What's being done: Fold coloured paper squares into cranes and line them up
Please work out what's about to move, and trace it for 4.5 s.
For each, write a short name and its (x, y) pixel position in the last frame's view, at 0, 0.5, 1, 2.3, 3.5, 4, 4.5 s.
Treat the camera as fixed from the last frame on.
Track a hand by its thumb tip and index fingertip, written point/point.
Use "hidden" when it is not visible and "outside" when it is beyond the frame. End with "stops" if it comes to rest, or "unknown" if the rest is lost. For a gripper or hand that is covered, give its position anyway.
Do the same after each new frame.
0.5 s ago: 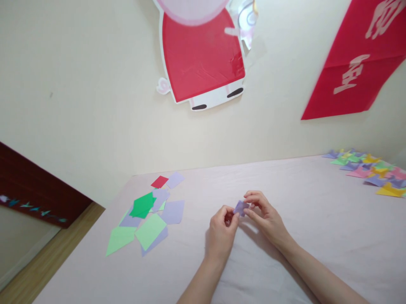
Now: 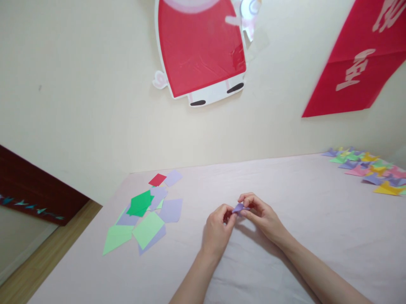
small folded lavender paper: (239, 209) (238, 208) (240, 210) (244, 215) (240, 214) (241, 217) (245, 218)
left hand: (235, 214)/(236, 217) (235, 215)/(238, 216) (237, 213)/(237, 218) (240, 213)/(239, 219) (239, 213)/(238, 220) (240, 213)/(239, 221) (244, 215)/(242, 223)
right hand: (241, 209)/(244, 209) (239, 211)/(237, 213) (240, 210)/(239, 214) (242, 208)/(246, 211) (241, 209)/(244, 216) (239, 211)/(242, 215) (241, 211)/(245, 216)

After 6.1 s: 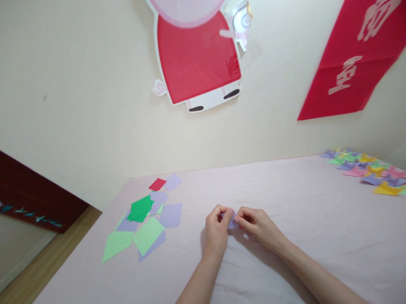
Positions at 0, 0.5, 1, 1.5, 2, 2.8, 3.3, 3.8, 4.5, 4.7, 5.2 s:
small folded lavender paper: (232, 220) (233, 221) (241, 230) (239, 230) (238, 229) (237, 229) (238, 230) (239, 230) (242, 232) (241, 232) (241, 235)
left hand: (231, 209)/(232, 216) (234, 210)/(235, 213) (235, 247)/(244, 237) (234, 249)/(242, 243) (235, 251)/(244, 243) (234, 255)/(245, 240) (234, 254)/(245, 239) (234, 254)/(246, 237) (234, 256)/(243, 246) (241, 264)/(244, 240) (238, 258)/(244, 235)
right hand: (234, 218)/(241, 228) (241, 220)/(235, 224) (250, 226)/(244, 233) (244, 229)/(247, 236) (244, 225)/(246, 231) (243, 225)/(245, 230) (243, 224)/(243, 228) (245, 230)/(241, 226) (249, 222)/(242, 224) (248, 222)/(243, 223) (251, 238)/(243, 227)

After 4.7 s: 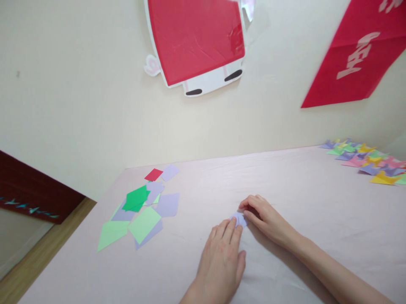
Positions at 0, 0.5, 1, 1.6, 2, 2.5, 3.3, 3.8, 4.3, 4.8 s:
small folded lavender paper: (239, 220) (238, 223) (238, 229) (236, 235) (237, 232) stops
left hand: (238, 251)/(241, 228) (235, 245)/(242, 224) (237, 238)/(239, 228) (234, 244)/(237, 237) (231, 235)/(234, 241) (227, 232)/(232, 236) (227, 231)/(231, 234) (227, 231)/(231, 232) stops
right hand: (245, 211)/(241, 211) (248, 226)/(241, 216) (244, 224)/(234, 224) (247, 232)/(240, 239) (245, 234)/(242, 240) (242, 232)/(243, 238) (243, 232)/(244, 237) (246, 231)/(244, 235) (242, 234)/(240, 233) (249, 233)/(241, 233)

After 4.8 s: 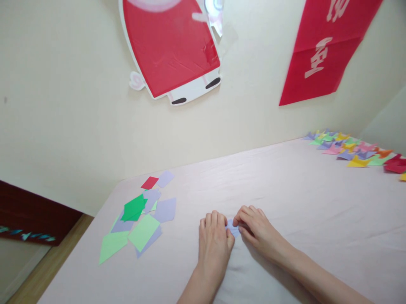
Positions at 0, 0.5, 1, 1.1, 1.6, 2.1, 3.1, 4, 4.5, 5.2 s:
left hand: (221, 229)/(227, 227) (224, 235)/(229, 224) (222, 234)/(229, 224) (224, 233)/(230, 224) (223, 229)/(229, 225) (228, 226)/(231, 221) (224, 234)/(234, 233) (229, 253)/(238, 243) (229, 253)/(238, 243) (231, 255)/(239, 240)
right hand: (243, 227)/(235, 229) (244, 227)/(236, 229) (244, 228)/(236, 229) (244, 228)/(237, 229) (244, 229)/(237, 229) (238, 226)/(238, 230) (243, 222)/(242, 229) (242, 234)/(242, 239) (238, 228)/(242, 232) (238, 226)/(242, 232)

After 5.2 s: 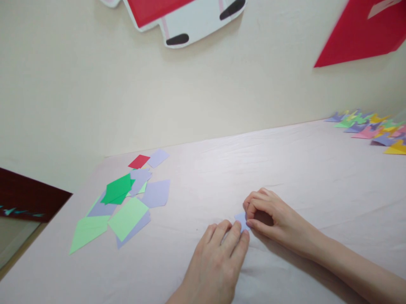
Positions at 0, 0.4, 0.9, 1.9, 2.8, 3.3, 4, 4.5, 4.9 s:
small folded lavender paper: (242, 222) (242, 223) (243, 223) (250, 213) (254, 216) (251, 210) (249, 208) stops
left hand: (238, 253)/(249, 234) (239, 252)/(250, 233) (246, 249)/(249, 234) (240, 248)/(261, 227) (251, 223)/(256, 218) (248, 212)/(249, 217) (242, 207)/(246, 212) (239, 208)/(244, 212) (239, 208)/(244, 210)
right hand: (248, 217)/(253, 225) (249, 217)/(251, 223) (254, 222)/(246, 218) (252, 217)/(247, 207) (267, 213)/(253, 202) (257, 211)/(257, 218) (255, 205)/(258, 212) stops

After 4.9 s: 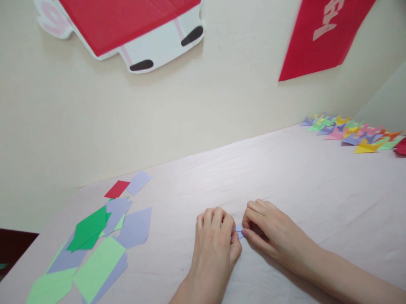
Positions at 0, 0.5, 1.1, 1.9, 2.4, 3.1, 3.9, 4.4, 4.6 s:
small folded lavender paper: (239, 231) (236, 234) (235, 233) (236, 234) (242, 233) (237, 235) (240, 236) (237, 231) (229, 232)
left hand: (229, 232)/(234, 236) (228, 235)/(237, 234) (229, 235)/(239, 233) (226, 233)/(234, 234) (227, 236)/(234, 236) (230, 240)/(237, 235) (227, 242)/(241, 234) (237, 229)/(239, 233) (226, 222)/(227, 231)
right hand: (245, 228)/(247, 233) (244, 231)/(242, 235) (241, 230)/(241, 234) (243, 231)/(241, 235) (243, 233)/(241, 235) (253, 231)/(241, 235) (255, 236)/(241, 233) (240, 225)/(244, 235) (234, 224)/(239, 235)

